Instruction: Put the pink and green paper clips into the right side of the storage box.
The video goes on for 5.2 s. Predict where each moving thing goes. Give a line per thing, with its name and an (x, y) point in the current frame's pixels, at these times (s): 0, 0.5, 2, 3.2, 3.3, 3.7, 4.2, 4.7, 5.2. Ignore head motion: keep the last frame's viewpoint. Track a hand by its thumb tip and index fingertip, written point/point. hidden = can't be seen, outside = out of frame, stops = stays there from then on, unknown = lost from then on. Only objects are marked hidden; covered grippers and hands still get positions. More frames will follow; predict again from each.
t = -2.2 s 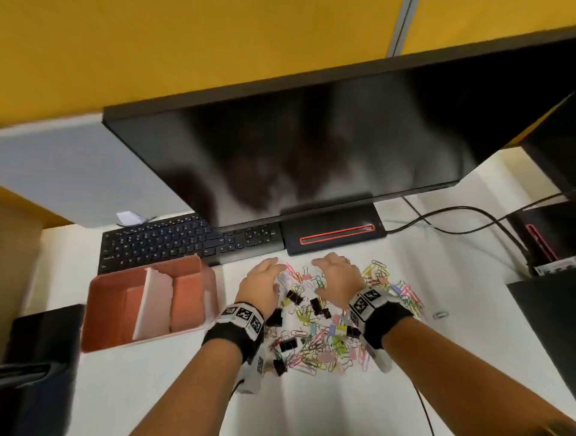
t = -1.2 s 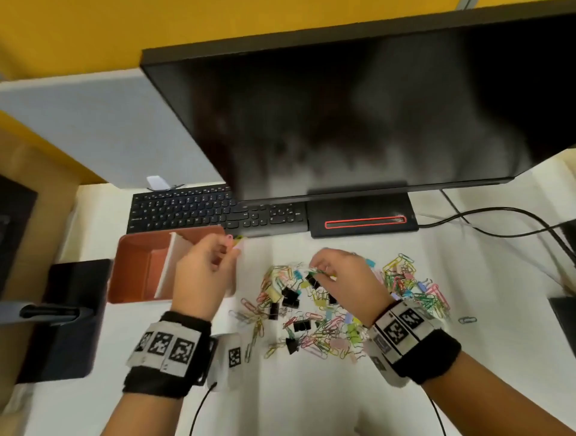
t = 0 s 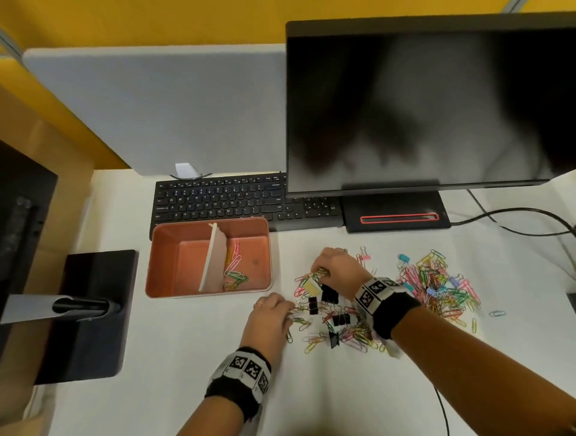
left hand: (291, 315)/(295, 303) (289, 319)/(289, 316) (302, 294)/(305, 285) (296, 336)/(297, 305) (304, 339)/(303, 300) (292, 314)/(300, 320) (302, 323)/(303, 321) (316, 335)/(315, 331) (316, 330)/(314, 336)
right hand: (320, 275)/(313, 271) (329, 271)/(323, 265) (336, 273)/(324, 276) (352, 260)/(345, 248) (357, 259)/(351, 244) (354, 273)/(345, 263) (353, 274)/(348, 272) (359, 297)/(356, 301) (370, 290)/(365, 287)

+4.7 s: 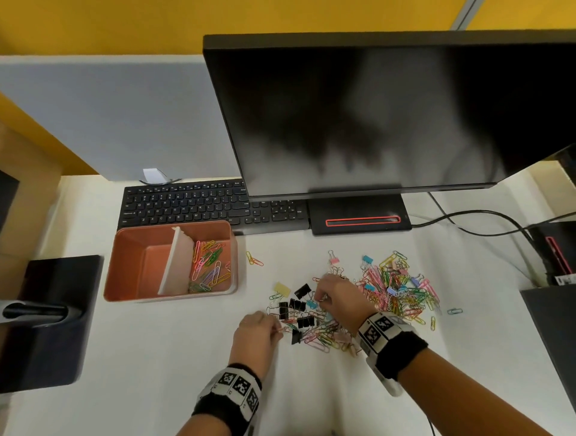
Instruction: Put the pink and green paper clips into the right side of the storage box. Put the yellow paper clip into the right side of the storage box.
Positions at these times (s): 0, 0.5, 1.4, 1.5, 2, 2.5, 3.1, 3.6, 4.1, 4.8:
left hand: (280, 336)/(279, 332) (277, 331)/(274, 337) (254, 337)/(241, 327) (259, 332)/(247, 324) (246, 332)/(250, 335) (269, 338)/(273, 341) (267, 337)/(267, 339) (296, 347)/(301, 335) (299, 338)/(301, 340) (263, 299)/(263, 281)
right hand: (321, 298)/(317, 301) (329, 290)/(324, 287) (250, 264)/(254, 246) (250, 262)/(250, 248) (287, 279)/(285, 280) (319, 347)/(312, 349) (323, 328)/(316, 328) (328, 328)/(326, 330) (330, 307)/(329, 306) (296, 255)/(291, 249)

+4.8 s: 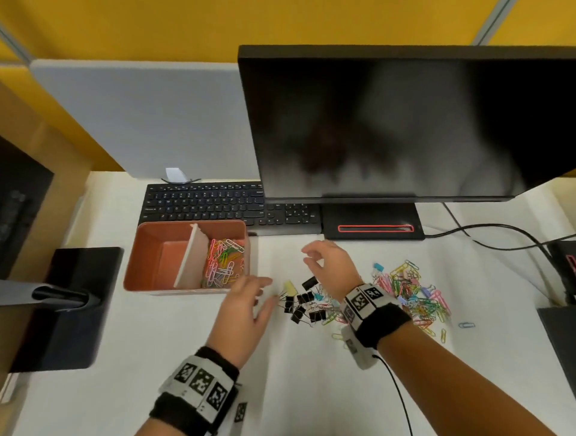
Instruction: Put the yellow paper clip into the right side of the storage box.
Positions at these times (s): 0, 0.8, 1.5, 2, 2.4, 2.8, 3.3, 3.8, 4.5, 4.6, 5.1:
left hand: (274, 297)/(274, 280) (290, 302)/(294, 276) (285, 316)/(285, 299) (287, 304)/(293, 302) (306, 310)/(301, 302) (296, 298)/(299, 295) (280, 313)/(294, 309) (319, 334)/(330, 314) (324, 321)/(324, 323) (321, 321)/(323, 324) (329, 316)/(329, 314)
right hand: (307, 257)/(303, 252) (330, 282)/(326, 274) (346, 287)/(345, 286) (348, 289)/(342, 292) (335, 284)/(330, 283) (350, 286)/(348, 289) (347, 289)/(340, 292) (353, 322)/(355, 327) (356, 328)/(339, 303) (350, 325)/(336, 302) (346, 316)/(346, 316)

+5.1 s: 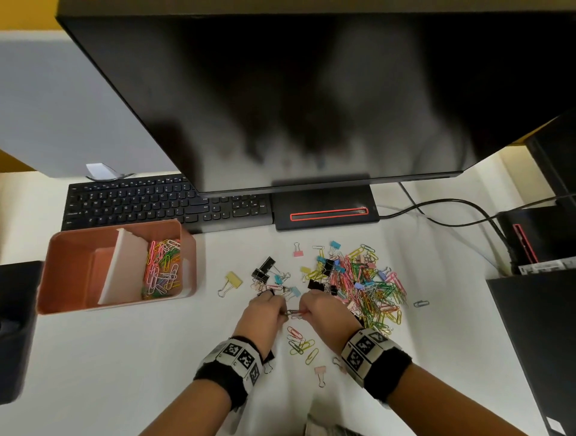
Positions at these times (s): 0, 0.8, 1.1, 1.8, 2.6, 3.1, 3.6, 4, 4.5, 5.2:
pink paper clips: (295, 313) (208, 287) (146, 259) hidden hidden hidden hidden hidden hidden hidden
left hand: (285, 311)/(285, 309) (157, 273)/(152, 268) (120, 268)/(126, 256) (272, 280)/(278, 277) (268, 279)/(276, 271) (261, 305)/(262, 309) (259, 333)/(262, 331) (285, 344)/(293, 326) (298, 331)/(298, 330) (289, 326)/(290, 328)
right hand: (301, 309)/(302, 308) (217, 285)/(212, 284) (162, 272)/(153, 252) (294, 278)/(293, 273) (294, 294)/(280, 279) (285, 273)/(276, 276) (278, 284)/(277, 286) (279, 283)/(271, 282) (326, 339)/(324, 342) (326, 343)/(317, 343)

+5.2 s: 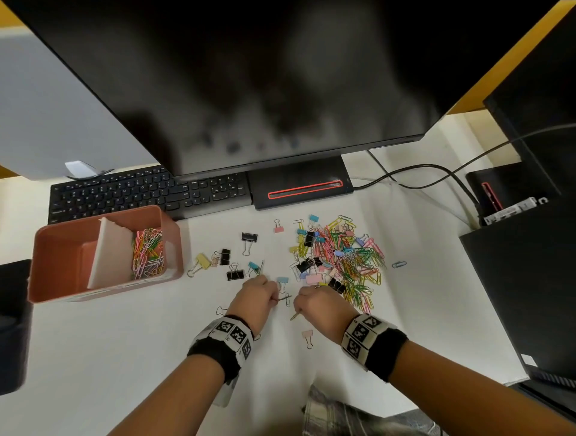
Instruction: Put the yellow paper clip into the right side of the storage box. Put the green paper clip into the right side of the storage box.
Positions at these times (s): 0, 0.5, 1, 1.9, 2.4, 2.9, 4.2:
yellow paper clip: (296, 315) (305, 306) (305, 304) (292, 302) (291, 302) (169, 248) hidden
left hand: (274, 296)/(275, 298) (284, 297)/(282, 290) (297, 275)/(304, 260) (283, 266)/(284, 263) (282, 259)/(283, 259) (132, 242)/(128, 240) (213, 239)/(220, 236)
right hand: (311, 308)/(302, 310) (317, 298)/(305, 295) (316, 307)/(308, 301) (306, 300)/(296, 297) (312, 296)/(298, 294) (174, 247)/(176, 251) (309, 244)/(299, 239)

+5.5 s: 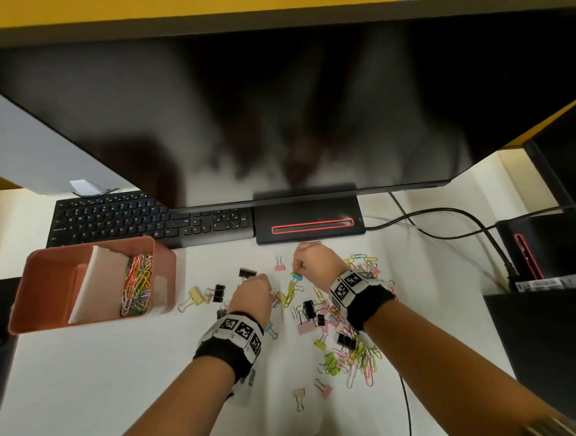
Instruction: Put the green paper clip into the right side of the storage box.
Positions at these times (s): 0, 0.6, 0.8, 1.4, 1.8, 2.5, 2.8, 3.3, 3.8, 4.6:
yellow paper clip: hidden hidden hidden (289, 288) (273, 292) (300, 296) (298, 297) (290, 267) (290, 272) (299, 268)
yellow paper clip: hidden hidden hidden hidden hidden hidden hidden (327, 275) (335, 283) (337, 282)
left hand: (270, 291)/(267, 286) (264, 288)/(271, 283) (275, 284)/(280, 287) (279, 290)/(280, 286) (266, 297)/(271, 295) (292, 291)/(296, 292) (291, 293)/(291, 298) (289, 273)/(285, 263) (277, 270)/(282, 274) (285, 267)/(287, 262)
right hand: (300, 268)/(296, 269) (308, 271)/(303, 273) (313, 271)/(307, 275) (309, 268)/(307, 270) (299, 264)/(294, 265) (322, 292)/(317, 294) (327, 282)/(321, 283) (333, 273)/(339, 268) (336, 283)/(332, 281) (339, 284)/(334, 286)

